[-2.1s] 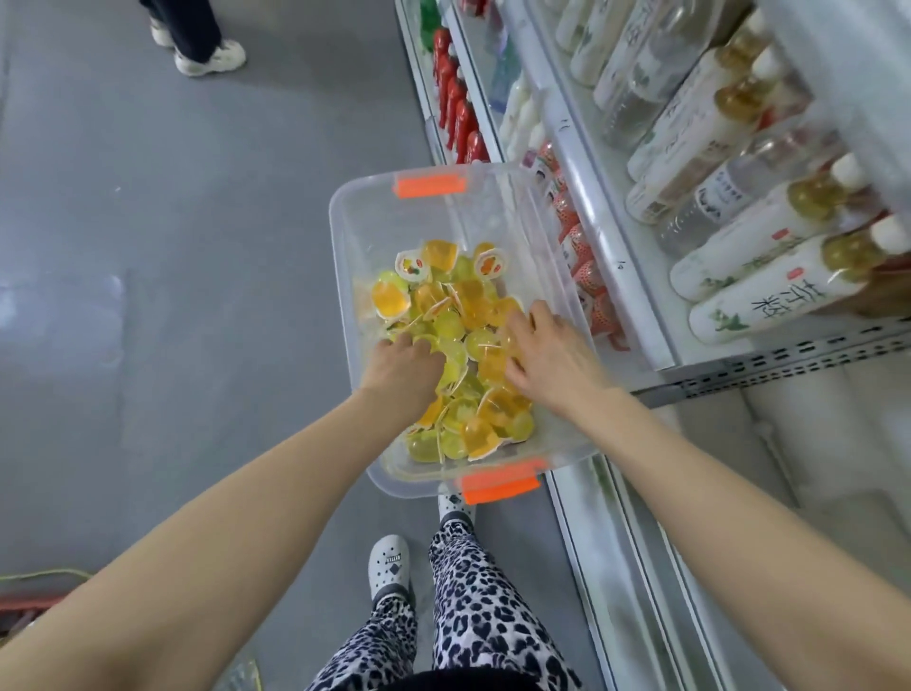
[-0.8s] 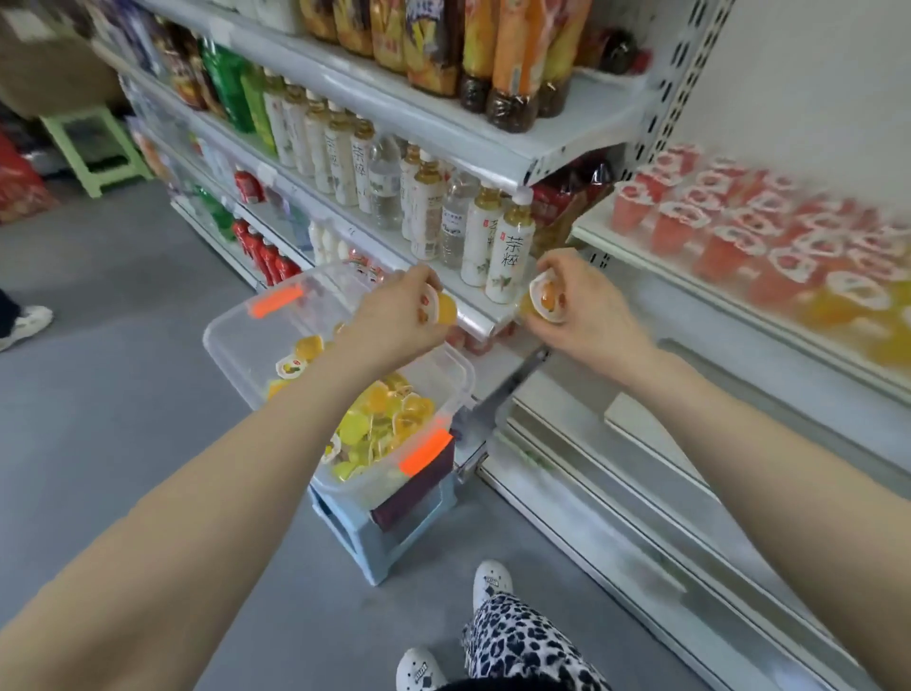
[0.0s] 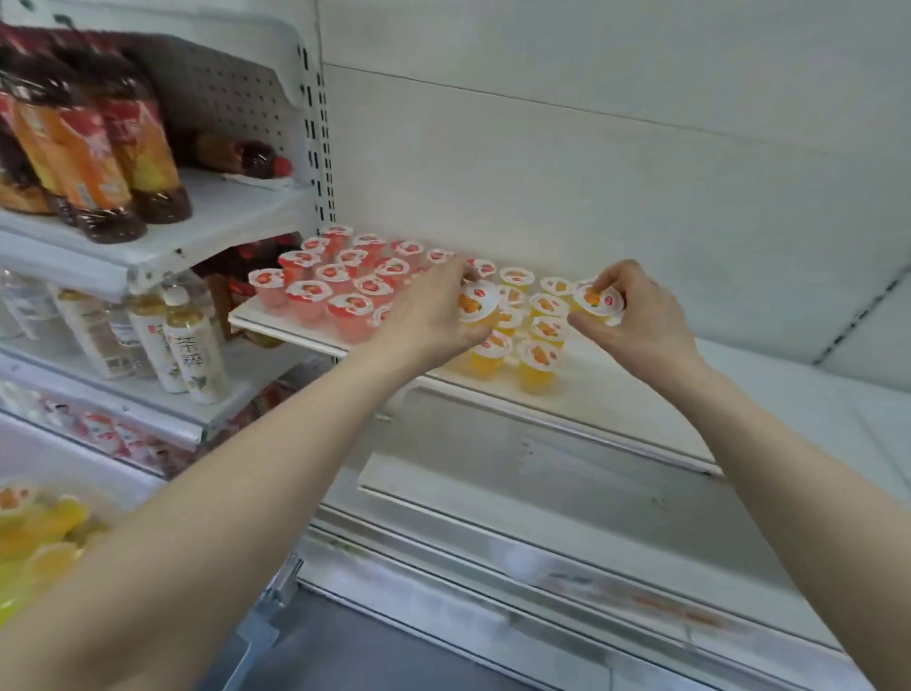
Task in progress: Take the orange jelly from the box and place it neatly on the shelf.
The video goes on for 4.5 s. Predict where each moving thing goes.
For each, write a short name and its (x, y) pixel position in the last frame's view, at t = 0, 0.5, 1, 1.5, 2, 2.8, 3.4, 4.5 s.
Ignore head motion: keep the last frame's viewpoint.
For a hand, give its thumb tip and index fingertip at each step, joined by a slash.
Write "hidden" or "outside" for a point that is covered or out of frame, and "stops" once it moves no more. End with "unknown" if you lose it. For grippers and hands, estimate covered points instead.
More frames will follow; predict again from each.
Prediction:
orange jelly cup: (477, 303) (495, 293) (490, 291) (536, 300) (548, 344) (548, 313) stops
left hand: (494, 324)/(476, 276) (550, 298)/(525, 261) (557, 286)/(532, 253) (598, 298)/(584, 263) (609, 333)/(589, 305) (457, 306)/(454, 270) (38, 483)/(34, 439) outside
right hand: (572, 316)/(598, 290) (594, 330)/(604, 313) (587, 313)/(596, 298) (622, 312)/(617, 287) (645, 301)/(646, 271) (552, 295)/(551, 264) (156, 449)/(163, 406) (9, 525)/outside

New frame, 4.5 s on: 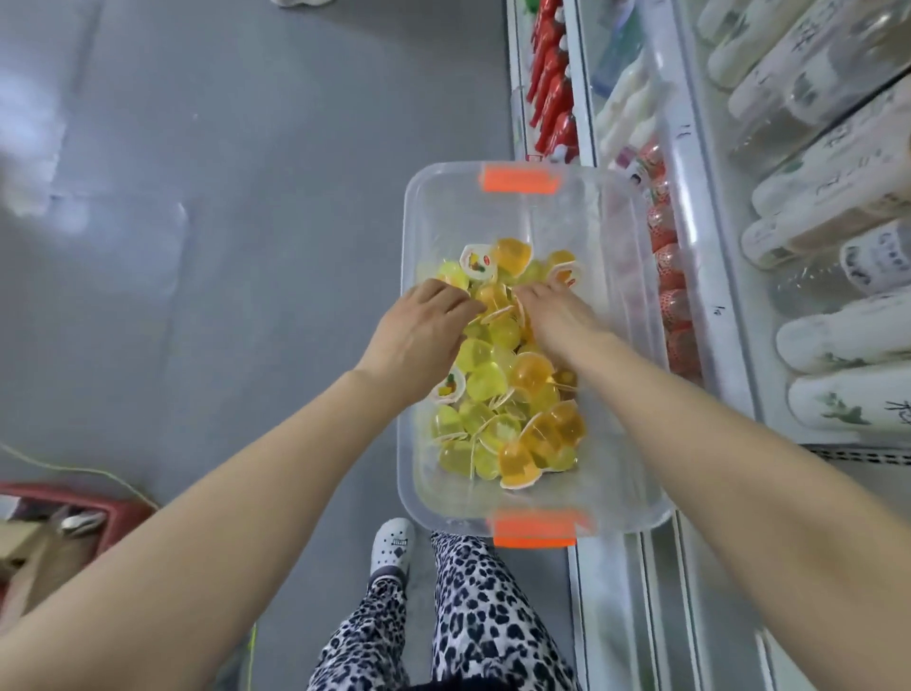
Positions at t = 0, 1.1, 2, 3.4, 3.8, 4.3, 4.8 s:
orange jelly cup: hidden (575, 340) outside hidden hidden hidden hidden
orange jelly cup: hidden (507, 310) (750, 636) hidden hidden hidden hidden
left hand: (455, 340)/(474, 310) (497, 326)/(507, 283) outside/(754, 599) unknown
right hand: (549, 318)/(520, 282) (570, 366)/(583, 308) outside unknown

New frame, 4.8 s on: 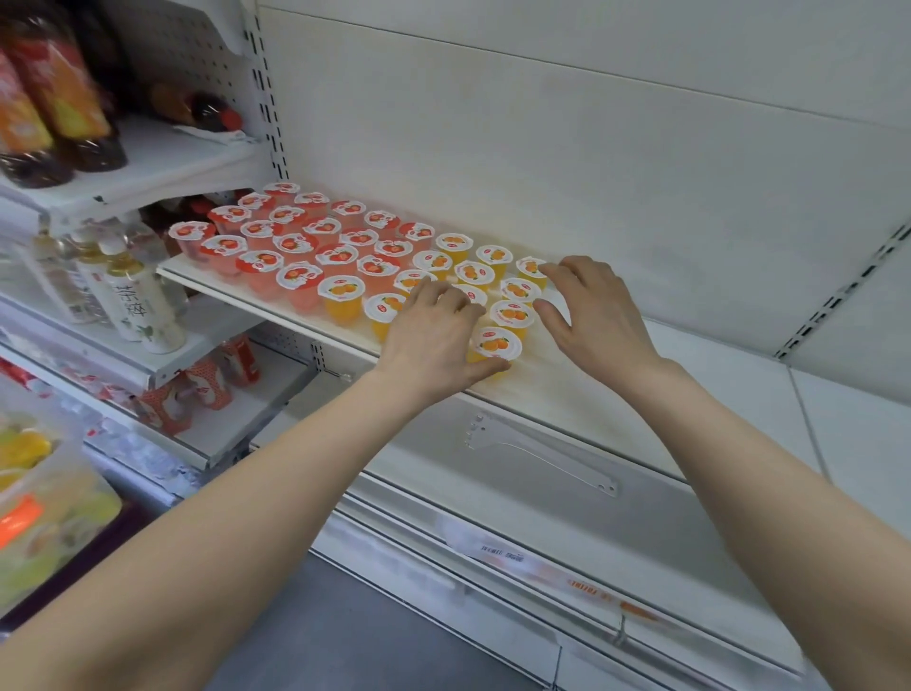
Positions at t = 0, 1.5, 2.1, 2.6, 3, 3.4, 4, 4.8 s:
orange jelly cup: hidden hidden hidden hidden outside outside (14, 346) (470, 273)
orange jelly cup: hidden outside outside outside outside outside outside (338, 265)
left hand: (506, 361)/(471, 315) outside outside outside outside outside outside (359, 282)/(343, 241)
right hand: (543, 301)/(550, 273) outside (11, 493)/outside (26, 459)/(24, 466) (10, 461)/outside outside (5, 371)/(6, 323) (452, 295)/(467, 257)

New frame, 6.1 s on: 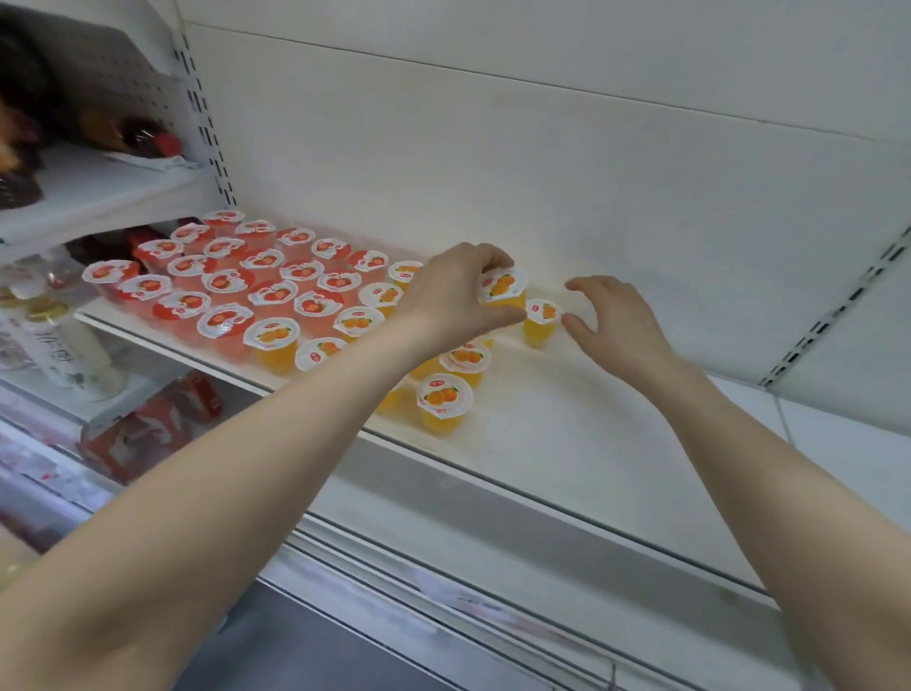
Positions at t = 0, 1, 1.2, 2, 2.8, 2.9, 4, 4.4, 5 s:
orange jelly cup: (503, 288) (520, 352) stops
left hand: (523, 311)/(508, 265) (490, 324)/(477, 294) (401, 328)/(393, 293) outside outside outside outside outside outside
right hand: (569, 318)/(572, 288) (567, 321)/(567, 288) (500, 324)/(503, 286) outside outside outside outside outside outside

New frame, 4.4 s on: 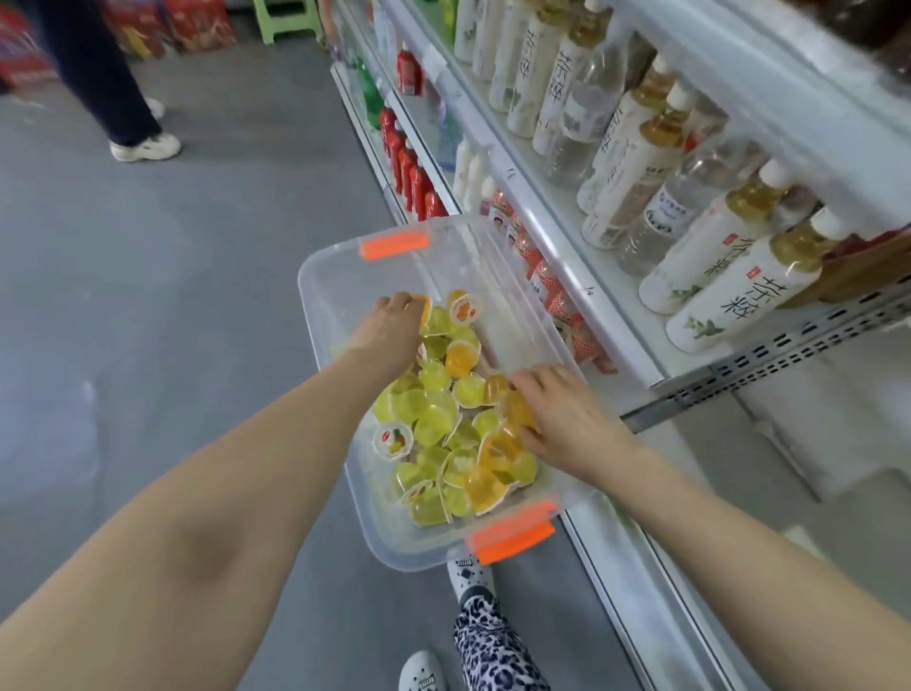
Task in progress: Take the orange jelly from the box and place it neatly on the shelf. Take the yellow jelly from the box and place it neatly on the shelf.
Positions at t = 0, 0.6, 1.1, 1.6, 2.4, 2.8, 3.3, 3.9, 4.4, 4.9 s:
orange jelly cup: (518, 409) (499, 395) (535, 385) (858, 506) hidden hidden hidden hidden hidden hidden
orange jelly cup: (421, 309) (417, 328) (429, 339) (645, 465) hidden hidden hidden hidden hidden hidden
left hand: (412, 340)/(417, 302) (417, 336)/(402, 313) (441, 370)/(424, 324) (689, 552)/(667, 458) unknown
right hand: (528, 430)/(517, 392) (524, 408)/(503, 378) (534, 415)/(539, 363) (847, 576)/(899, 485) unknown

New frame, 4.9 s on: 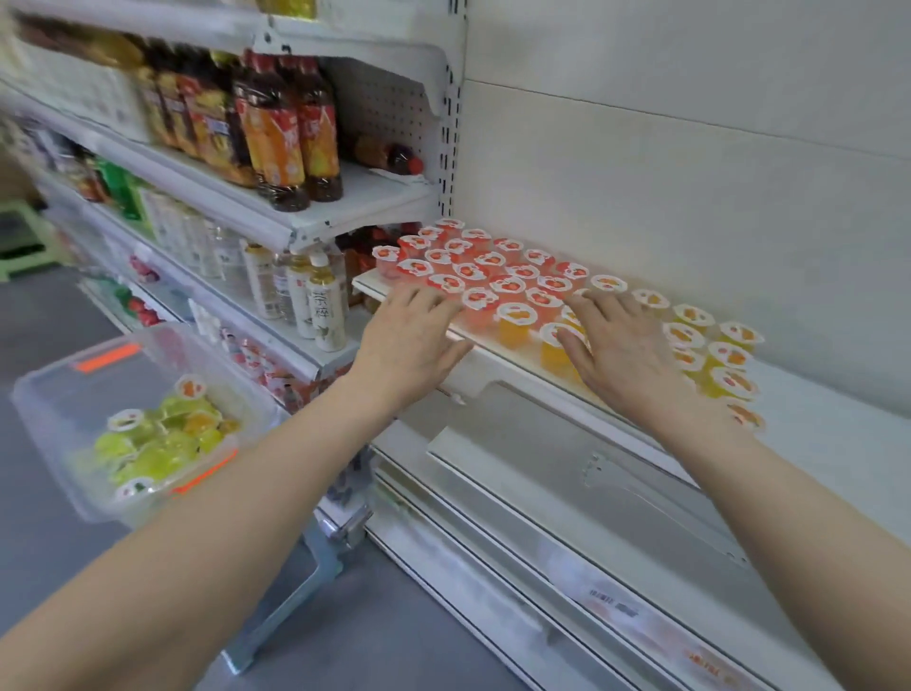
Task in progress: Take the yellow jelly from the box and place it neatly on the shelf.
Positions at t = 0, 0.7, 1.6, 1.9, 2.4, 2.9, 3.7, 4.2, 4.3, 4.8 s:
orange jelly cup: hidden hidden hidden (194, 407) (210, 379) (225, 370) (515, 329) (829, 358) (828, 372) (790, 361)
orange jelly cup: hidden hidden (218, 485) (218, 485) (221, 485) (167, 428) (400, 333) (671, 313) (696, 314) (728, 304)
left hand: (472, 338)/(458, 304) (140, 417)/(133, 397) (125, 460)/(126, 445) (141, 464)/(138, 445) (200, 485)/(231, 464) (175, 442)/(158, 413) (412, 352)/(405, 320) (694, 336)/(671, 295) (717, 335)/(693, 298) (752, 321)/(723, 287)
right hand: (564, 330)/(574, 306) (244, 396)/(253, 374) (228, 457)/(214, 452) (201, 420)/(184, 397) (208, 393)/(208, 369) (215, 389)/(222, 353) (492, 343)/(514, 300) (801, 368)/(825, 336) (805, 382)/(825, 353) (775, 371)/(791, 354)

